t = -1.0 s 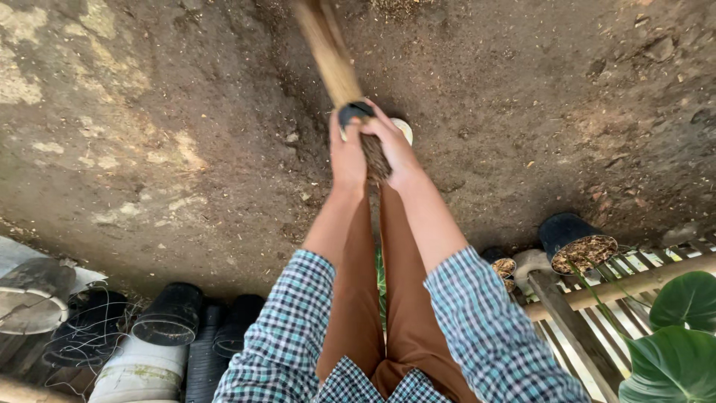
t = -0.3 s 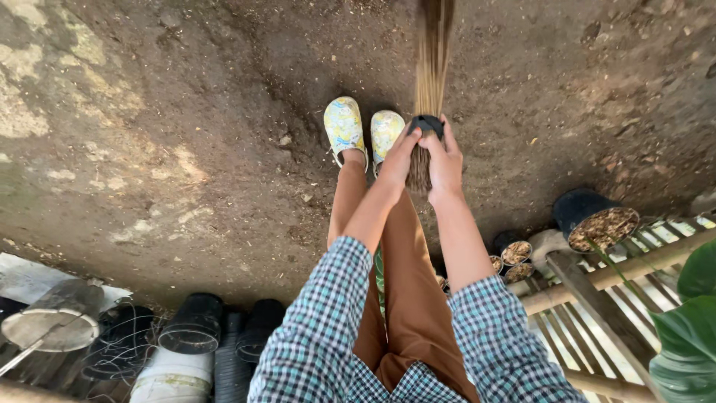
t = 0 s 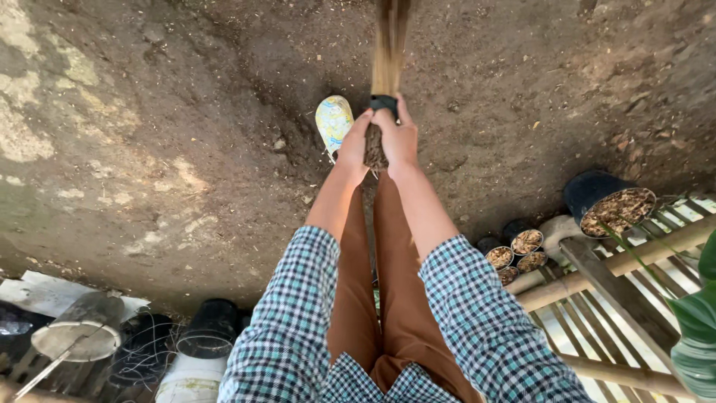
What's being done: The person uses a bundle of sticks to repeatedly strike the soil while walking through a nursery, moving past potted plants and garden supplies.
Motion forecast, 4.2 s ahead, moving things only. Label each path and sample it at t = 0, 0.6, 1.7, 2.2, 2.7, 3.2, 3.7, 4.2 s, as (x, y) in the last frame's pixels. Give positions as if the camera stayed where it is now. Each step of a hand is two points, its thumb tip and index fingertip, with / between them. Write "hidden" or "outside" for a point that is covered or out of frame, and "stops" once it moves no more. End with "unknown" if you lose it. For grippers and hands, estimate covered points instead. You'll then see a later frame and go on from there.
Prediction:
stick broom with black band: (387, 76) (372, 85) (106, 101) outside outside outside outside outside
left hand: (368, 112)/(380, 112) (363, 138)/(364, 145) (189, 166)/(193, 120) (7, 296)/outside outside outside outside outside
right hand: (378, 116)/(395, 94) (378, 139)/(389, 114) (190, 177)/(159, 123) (6, 295)/outside outside outside outside outside

